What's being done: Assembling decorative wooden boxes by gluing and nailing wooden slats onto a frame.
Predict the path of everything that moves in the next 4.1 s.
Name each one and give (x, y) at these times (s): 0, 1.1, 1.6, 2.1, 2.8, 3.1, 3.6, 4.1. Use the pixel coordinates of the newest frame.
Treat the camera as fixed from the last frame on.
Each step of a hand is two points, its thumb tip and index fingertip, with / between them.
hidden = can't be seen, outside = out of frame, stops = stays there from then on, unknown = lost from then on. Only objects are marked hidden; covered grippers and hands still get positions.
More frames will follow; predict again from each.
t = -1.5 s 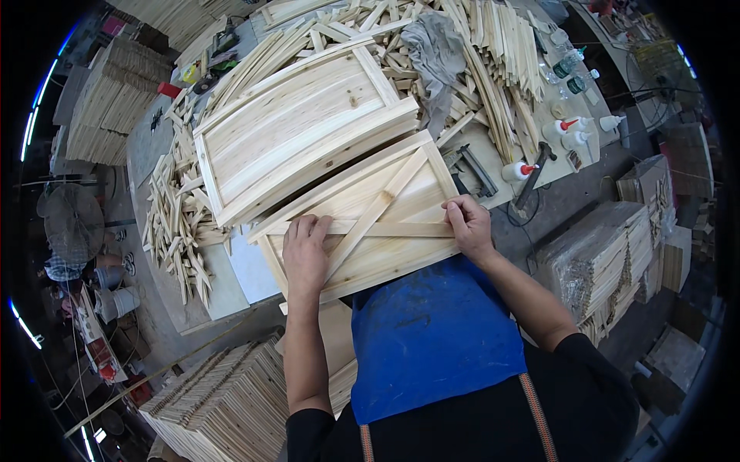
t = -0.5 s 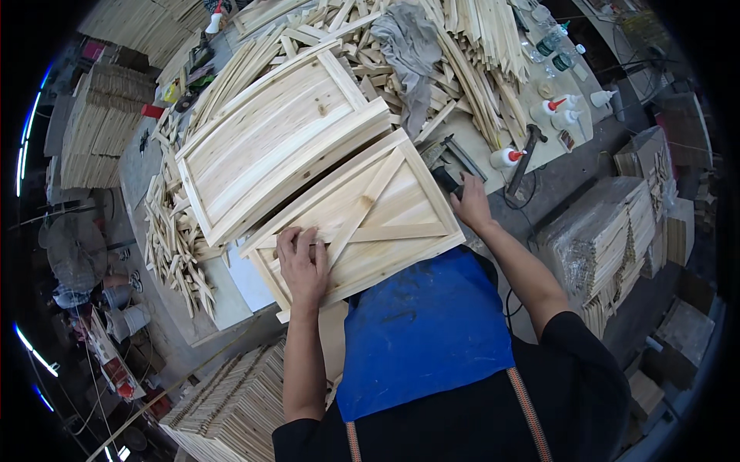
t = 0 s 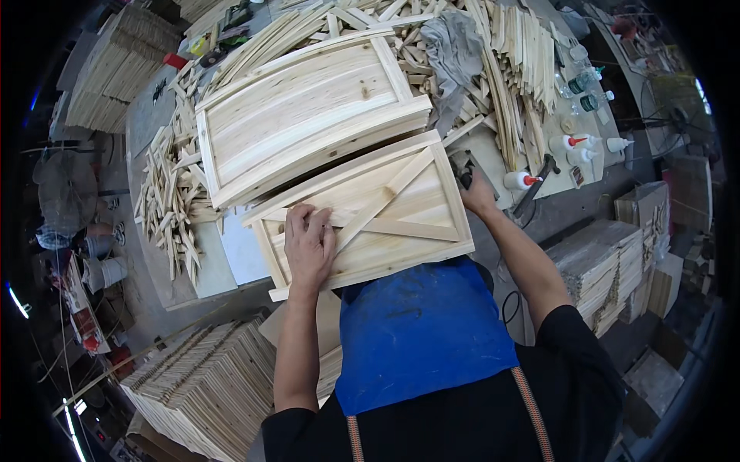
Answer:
wooden panel with X brace: (364, 216) (364, 216) (364, 216) (364, 216) (364, 216) (368, 217) (363, 216) (277, 340)
pneumatic nail gun: (465, 171) (382, 215) (340, 206) (292, 202) (434, 173) (509, 171) (470, 167) (468, 152)
left hand: (327, 226)/(326, 213) (338, 226)/(335, 207) (275, 223)/(257, 205) (278, 218)/(260, 203) (279, 220)/(260, 204) (351, 233)/(346, 206) (351, 244)/(344, 224) (293, 365)/(275, 370)
right hand: (463, 183)/(472, 165) (382, 236)/(390, 224) (342, 228)/(354, 215) (294, 224)/(304, 216) (420, 197)/(433, 194) (502, 190)/(509, 186) (464, 183)/(474, 167) (465, 182)/(465, 157)

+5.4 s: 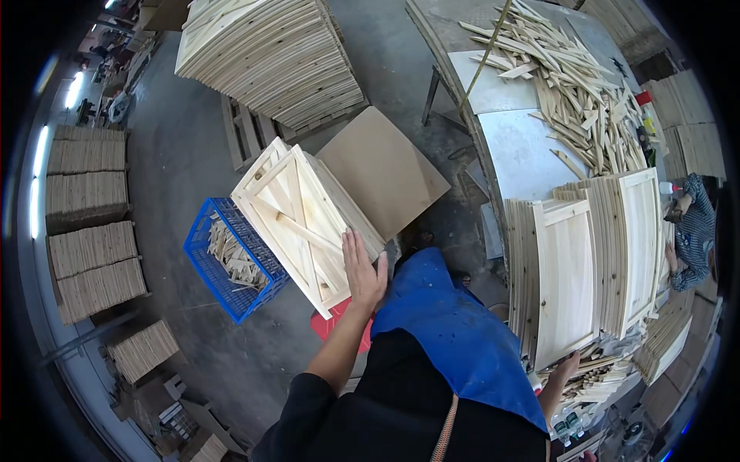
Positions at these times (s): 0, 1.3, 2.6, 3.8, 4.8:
wooden panel with X brace: (303, 229) (349, 246) stops
bunch of short wooden slats: (561, 75) (561, 75) (549, 59) (551, 111) (572, 94)
left hand: (381, 253)/(350, 232) (396, 202)/(374, 179) (506, 39)/(486, 33) (522, 109)/(507, 106) (559, 159)/(546, 142)
right hand: (578, 350)/(573, 345) (554, 344)/(549, 335) (574, 54)/(588, 57) (569, 119)/(572, 103) (546, 364)/(551, 365)

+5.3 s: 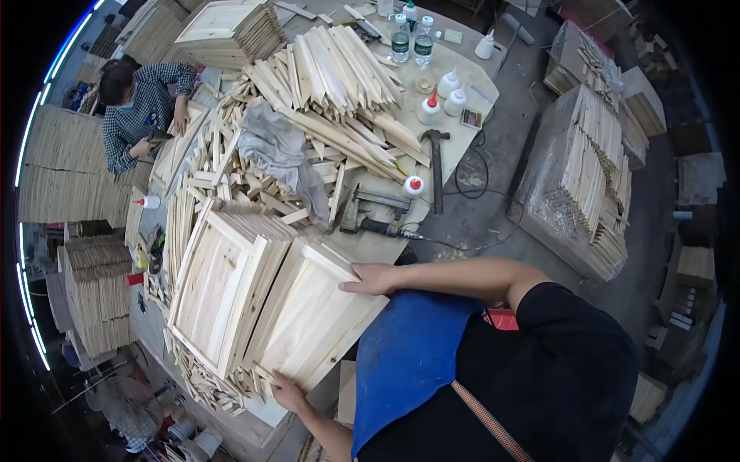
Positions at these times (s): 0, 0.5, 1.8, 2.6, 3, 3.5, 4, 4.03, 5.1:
white glue bottle with red nozzle: (413, 186) (413, 186) (413, 186) (413, 186) (421, 184) (369, 265) (249, 437) (250, 437) (282, 423)
long pointed wooden slat: hidden (337, 137) (317, 223) (307, 324) (306, 321) (230, 370) (259, 354) (259, 353) (279, 355)
left hand: (275, 370)/(287, 380) (291, 369)/(272, 376) (313, 309)/(287, 294) (319, 326)/(303, 314) (319, 313)/(307, 303) (228, 368)/(209, 358) (229, 343)/(229, 333) (230, 342)/(230, 333) (242, 340)/(250, 336)
right hand: (342, 281)/(354, 265) (371, 156)/(373, 147) (308, 291)/(310, 292) (439, 174)/(412, 190) (428, 164)/(414, 172) (405, 224)/(390, 208) (303, 401)/(275, 368) (303, 401)/(275, 369) (333, 396)/(308, 363)

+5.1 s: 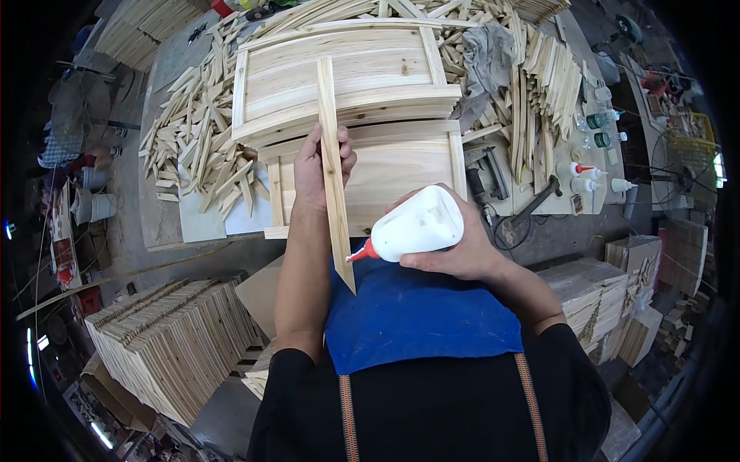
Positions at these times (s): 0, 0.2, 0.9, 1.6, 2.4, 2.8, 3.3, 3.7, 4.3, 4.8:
white glue bottle with red nozzle: (414, 225) (403, 236) (414, 209) (488, 56) (530, 196) (525, 196) (534, 192) stops
long pointed wooden slat: (333, 173) (338, 177) (351, 174) (364, 167) (312, 166) (325, 192) (348, 185) (367, 169) (367, 175) (369, 181)
left hand: (318, 124)/(335, 128) (318, 125)/(338, 129) (335, 123)/(359, 124) (358, 126)/(382, 132) (304, 181)/(310, 156) (328, 198)/(339, 172) (361, 186)/(372, 164) (384, 170)/(395, 152) (393, 169)/(404, 153) (400, 172)/(407, 154)
right hand: (404, 259)/(406, 203) (393, 271)/(395, 214) (397, 238)/(412, 188) (450, 62)/(465, 46) (528, 193)/(514, 186) (518, 197)/(510, 187) (490, 192)/(479, 195) (449, 184)/(462, 163) (453, 185)/(465, 163) (459, 180)/(470, 160)

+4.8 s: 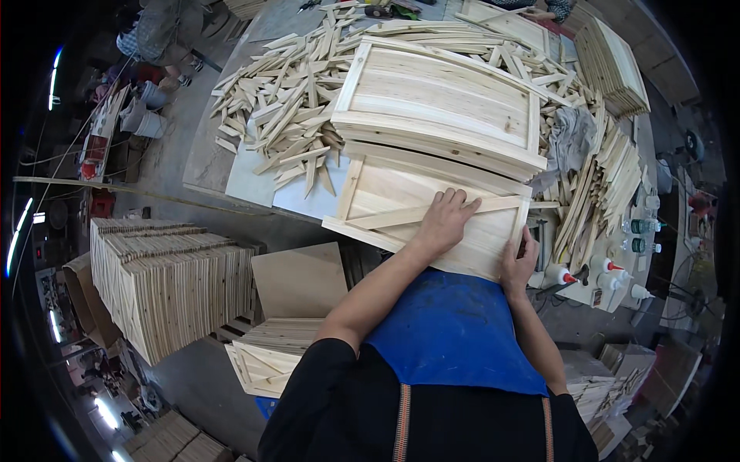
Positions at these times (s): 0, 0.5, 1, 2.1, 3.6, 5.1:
pneumatic nail gun: (539, 234) (539, 234) (539, 234) (539, 234) (543, 216) (371, 216)
long pointed wooden slat: (434, 211) (434, 213) (435, 215) (451, 209) stops
left hand: (466, 215)/(478, 200) (467, 216)/(479, 199) (480, 222)/(484, 201) (347, 244)/(362, 216) (353, 245)/(351, 218) (360, 245)/(355, 220)
right hand: (510, 241)/(525, 226) (461, 230)/(464, 204) (380, 241)/(360, 224) (509, 228)/(516, 204) (529, 225)/(532, 227) (408, 253)/(420, 250)

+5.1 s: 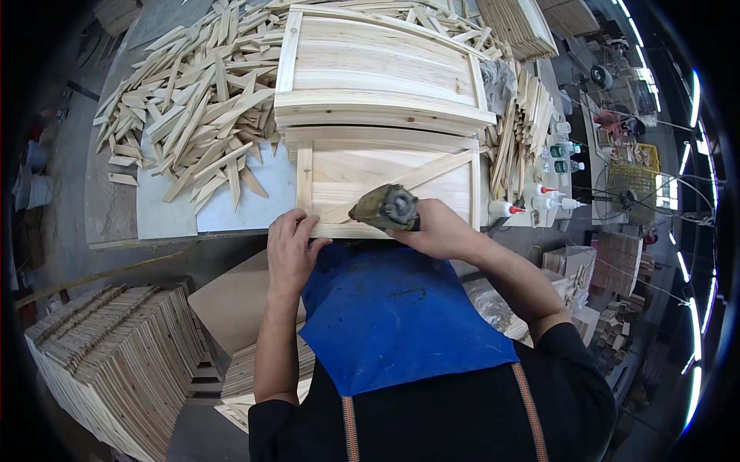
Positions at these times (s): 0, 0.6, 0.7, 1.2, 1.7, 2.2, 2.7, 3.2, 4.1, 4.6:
pneumatic nail gun: (387, 209) (478, 196) (474, 198) (485, 192) stops
short angled wooden slat: (464, 152) (464, 152) (464, 152) (463, 152) (485, 165) (470, 192) (451, 218) (454, 221) (445, 169) (448, 174)
left hand: (326, 243)/(314, 218) (335, 228)/(325, 205) (339, 225)/(330, 203) (370, 238)/(366, 217) (434, 222)/(437, 200) (436, 201)/(441, 183) (417, 222)/(430, 207) (420, 220)/(433, 213) (419, 160)/(428, 157) (429, 167)/(436, 159)
right hand: (395, 235)/(400, 227) (458, 212)/(466, 201) (447, 207)/(455, 196) (453, 153)/(449, 160) (476, 167)/(470, 167) (459, 196)/(455, 192) (432, 202)/(439, 189) (444, 198)/(451, 192) (512, 199)/(498, 189) (505, 222)/(513, 188)

